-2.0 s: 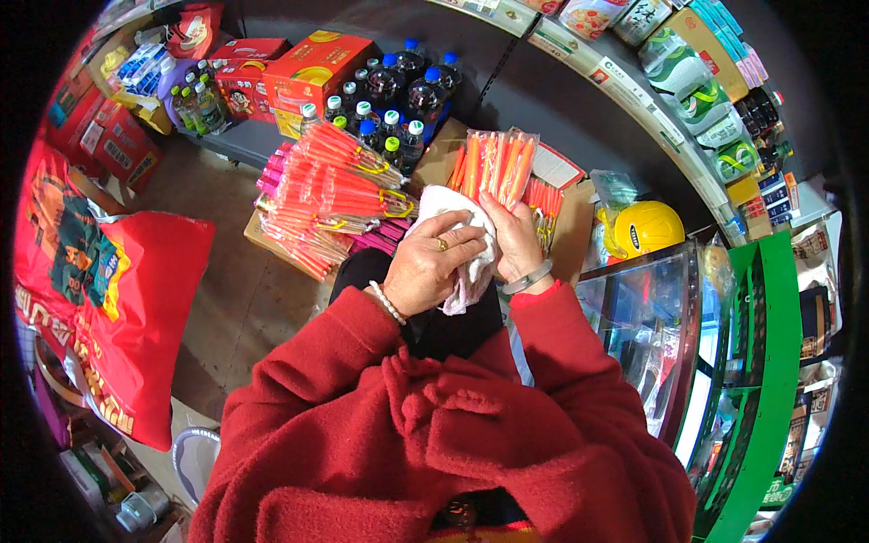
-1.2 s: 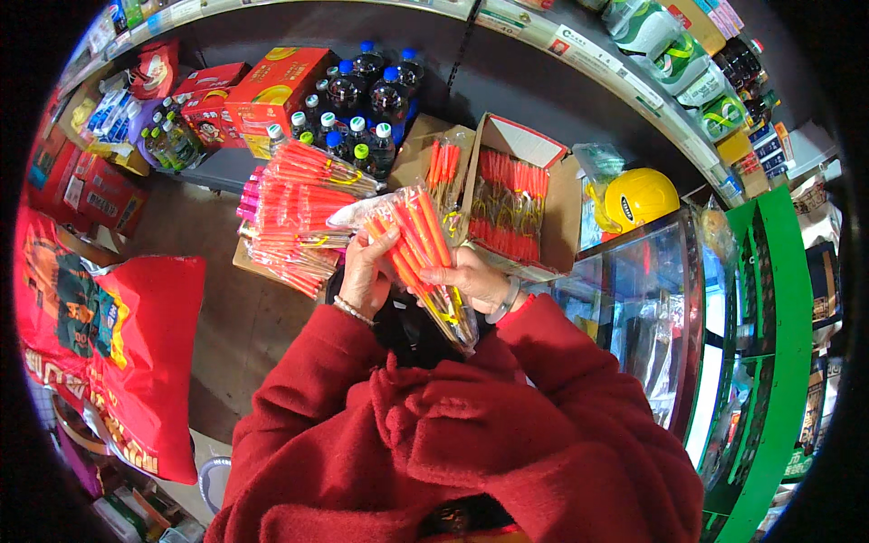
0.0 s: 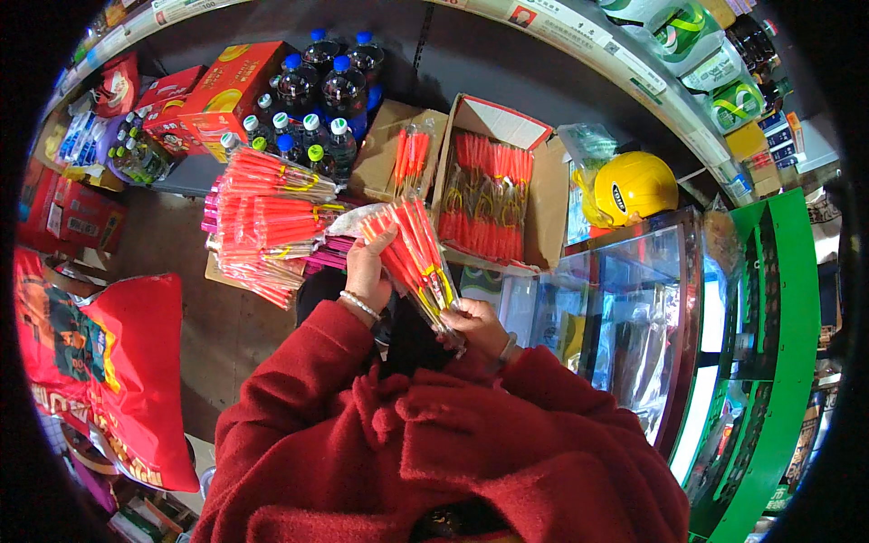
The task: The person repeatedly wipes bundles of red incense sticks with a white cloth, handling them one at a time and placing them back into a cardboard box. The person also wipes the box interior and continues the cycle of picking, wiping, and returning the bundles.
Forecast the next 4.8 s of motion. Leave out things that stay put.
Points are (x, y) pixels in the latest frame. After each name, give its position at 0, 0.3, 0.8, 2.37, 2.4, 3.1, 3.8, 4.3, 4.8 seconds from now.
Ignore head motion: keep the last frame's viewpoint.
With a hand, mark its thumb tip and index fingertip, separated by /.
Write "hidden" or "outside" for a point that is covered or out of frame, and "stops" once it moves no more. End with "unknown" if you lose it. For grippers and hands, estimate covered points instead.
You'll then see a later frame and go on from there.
white cloth: (354, 219) (354, 210) (364, 212) (368, 251) (370, 252) (376, 252) (375, 254) (380, 242) (345, 224)
wrapped bundle of red incense sticks: (422, 263) (419, 259) (426, 265) (480, 179) (479, 180) (480, 177) (485, 170) (481, 163) hidden
left hand: (392, 227)/(390, 221) (396, 230)/(394, 217) (407, 231)/(404, 218) (362, 248)/(362, 241) (362, 249)/(362, 241) (369, 249)/(368, 242) (369, 251)/(368, 245) (369, 239)/(371, 231) (325, 233)/(369, 221)
right hand: (442, 312)/(436, 314) (439, 314)/(432, 319) (438, 330)/(433, 330) (454, 193)/(458, 189) (452, 193)/(458, 188) (464, 189)/(475, 182) (455, 170)/(464, 160) (477, 159)/(477, 141) (360, 262)/(350, 227)

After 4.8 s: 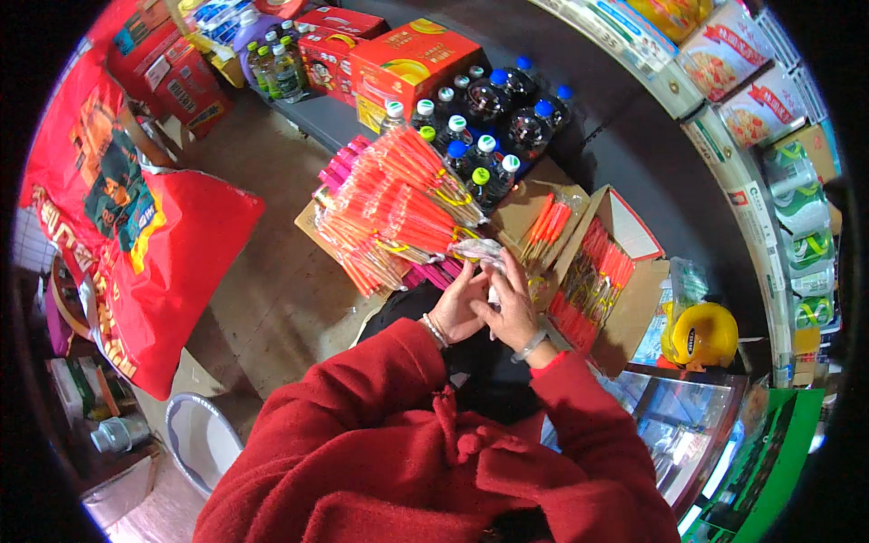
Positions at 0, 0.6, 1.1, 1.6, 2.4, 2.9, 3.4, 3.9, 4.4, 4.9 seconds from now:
white cloth: (483, 258) (495, 282) (495, 282) (495, 282) (471, 211) (449, 226) (561, 185) (484, 268) (455, 320) (466, 280)
wrapped bundle of red incense sticks: (414, 221) (430, 221) (429, 224) (426, 236) (444, 325) (453, 365) (469, 330) (462, 277) (459, 266) (455, 257)
left hand: (468, 259)/(511, 269) (468, 246)/(466, 246) (478, 252)/(473, 247) (455, 269)/(453, 251) (461, 389)/(475, 342) (468, 401)/(484, 363) (474, 389)/(493, 337) (467, 334)/(479, 291) (440, 269)/(493, 265) (447, 265)/(494, 262)
right hand: (479, 299)/(488, 263) (496, 259)/(497, 229) (494, 270)/(500, 257) (454, 315)/(469, 301) (464, 355)/(462, 329) (476, 365)/(460, 337) (617, 312)/(658, 290) (512, 355)/(517, 324) (475, 391)/(460, 375) (478, 355)/(462, 333)

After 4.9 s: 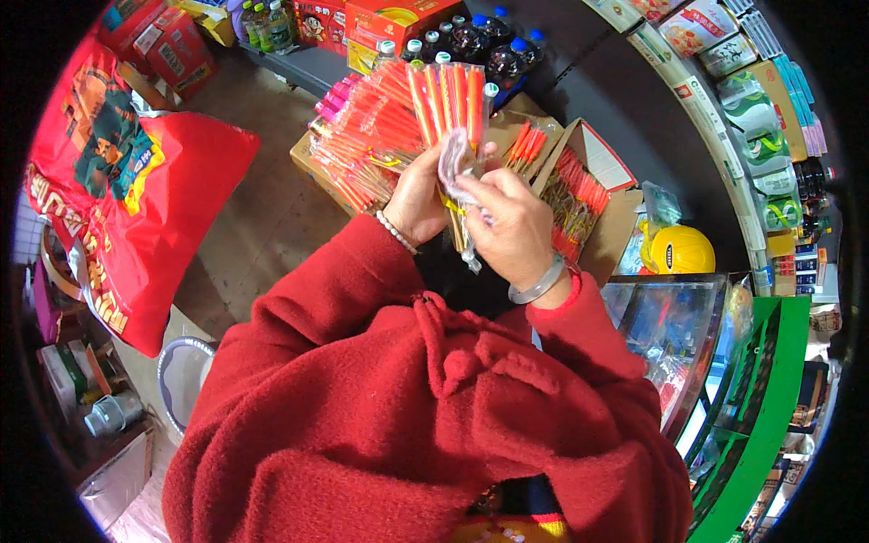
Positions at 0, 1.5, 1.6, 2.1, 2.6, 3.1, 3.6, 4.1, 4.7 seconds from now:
white cloth: (458, 166) (487, 136) (477, 147) (509, 215) (488, 149) (483, 188) (472, 123) (506, 131) (425, 96)
wrapped bundle of red incense sticks: (451, 133) (488, 168) (498, 154) (480, 152) (533, 177) (536, 174) (527, 175) (497, 206) (492, 196)
left hand: (444, 136)/(483, 137) (495, 198)/(501, 170) (501, 203)/(504, 170) (485, 187)/(484, 160) (507, 207)/(492, 148) (491, 202)/(512, 199) (478, 173)/(484, 149) (511, 189)/(520, 133) (436, 111)/(422, 76)
right hand: (477, 204)/(462, 178) (512, 175)/(506, 149) (504, 182)/(490, 155) (519, 163)/(523, 141) (525, 178)/(525, 150) (538, 179)/(531, 144) (515, 188)/(515, 156) (490, 222)/(479, 186) (485, 218)/(477, 180)

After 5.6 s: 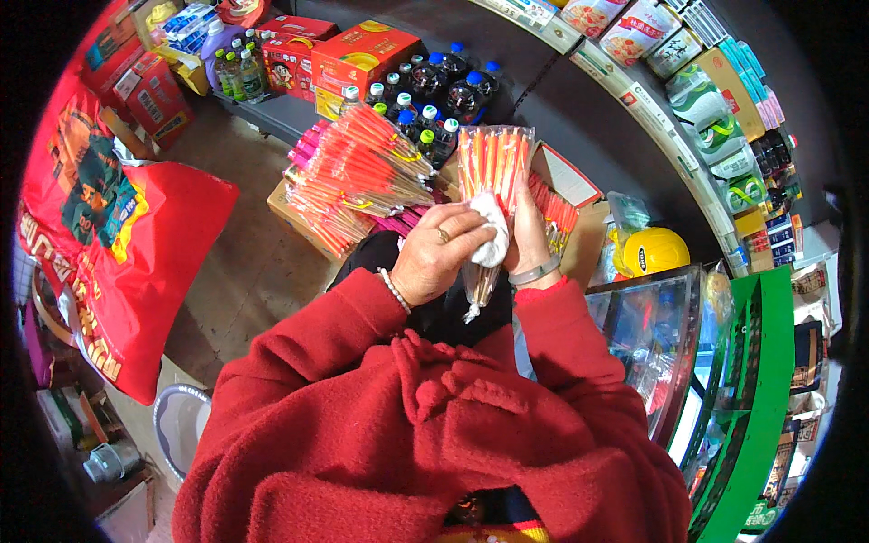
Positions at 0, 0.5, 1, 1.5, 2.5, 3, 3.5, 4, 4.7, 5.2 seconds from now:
white cloth: (489, 231) (483, 258) (462, 210) (463, 231) (421, 226) (414, 193) (383, 180) (391, 187) (383, 193) (403, 208)
wrapped bundle of red incense sticks: (490, 190) (497, 189) (491, 196) (501, 192) (493, 202) (465, 220) (439, 216) (461, 203) (427, 215) (450, 211)
left hand: (471, 248)/(491, 231) (461, 283)/(493, 265) (447, 231)/(461, 208) (449, 252)/(462, 228) (417, 215)/(428, 197) (437, 188)/(430, 166) (406, 178)/(406, 162) (396, 178)/(395, 167) (412, 192)/(411, 173) (405, 190)/(412, 180)
right hand: (526, 170)/(483, 161) (527, 169)/(488, 165) (518, 170)/(485, 160) (524, 171)/(492, 164) (517, 179)/(483, 174) (472, 198)/(449, 201) (444, 266)/(419, 255) (448, 250)/(449, 250) (443, 253)/(450, 226) (448, 254)/(450, 264)

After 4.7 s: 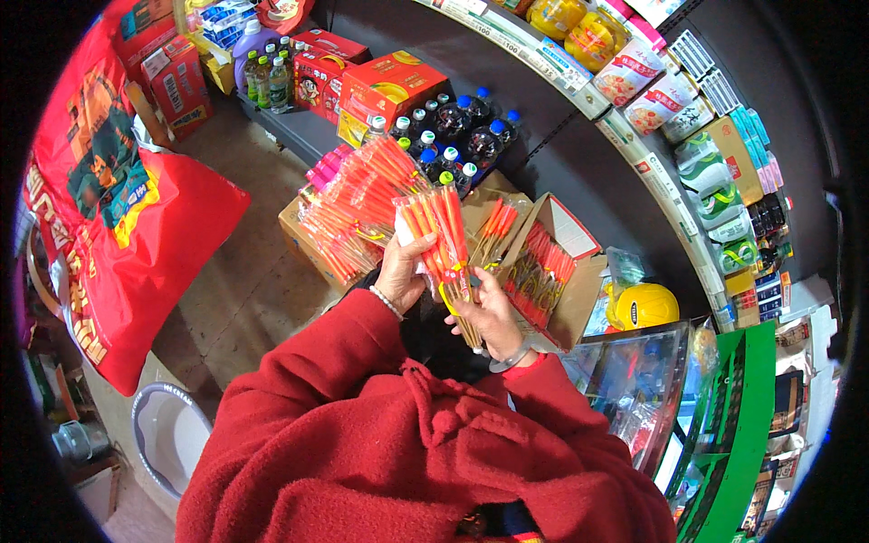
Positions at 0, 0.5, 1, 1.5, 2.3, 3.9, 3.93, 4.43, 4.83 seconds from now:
white cloth: (406, 231) (422, 248) (475, 232) (473, 259) (479, 261) (430, 260) (430, 260) (434, 313) (432, 306)
wrapped bundle of red incense sticks: (445, 258) (468, 257) (480, 255) (481, 238) (498, 235) (472, 254) (472, 253) (456, 252) (446, 260)
left hand: (435, 235)/(434, 215) (427, 231)/(434, 222) (463, 260)/(486, 230) (464, 283)/(485, 263) (463, 283)/(488, 262) (423, 224)/(439, 214) (418, 222)/(438, 212) (464, 261)/(469, 247) (444, 255)/(459, 244)
right hand: (458, 296)/(464, 270) (463, 297)/(462, 307) (459, 309)/(458, 296) (469, 307)/(466, 289) (522, 259)/(482, 270) (479, 284)/(456, 286) (479, 284)/(458, 286) (457, 291)/(451, 303) (483, 276)/(483, 252)

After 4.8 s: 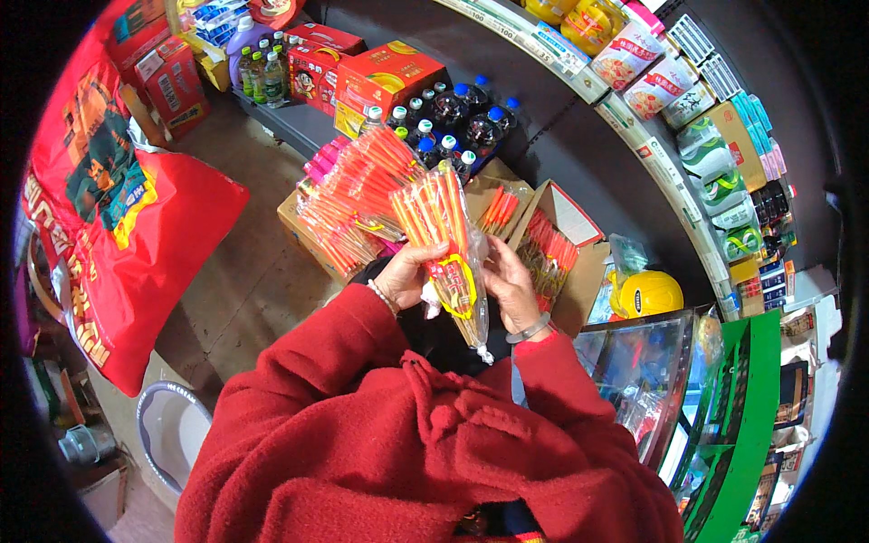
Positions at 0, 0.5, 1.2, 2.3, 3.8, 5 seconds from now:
white cloth: (432, 296) (503, 253) (473, 244) (453, 265) (489, 318) (494, 290)
wrapped bundle of red incense sticks: (445, 248) (437, 244) (453, 251) (453, 249) (456, 275) (463, 279)
left hand: (443, 244)/(459, 232) (445, 240)/(452, 224) (464, 257)/(473, 239) (421, 220)/(469, 226) (456, 265)/(468, 260) (471, 264)/(476, 260)
right hand: (483, 265)/(483, 240) (522, 254)/(522, 244) (469, 254)/(486, 228) (476, 286)/(451, 267) (478, 276)/(467, 268) (456, 338)/(453, 328)

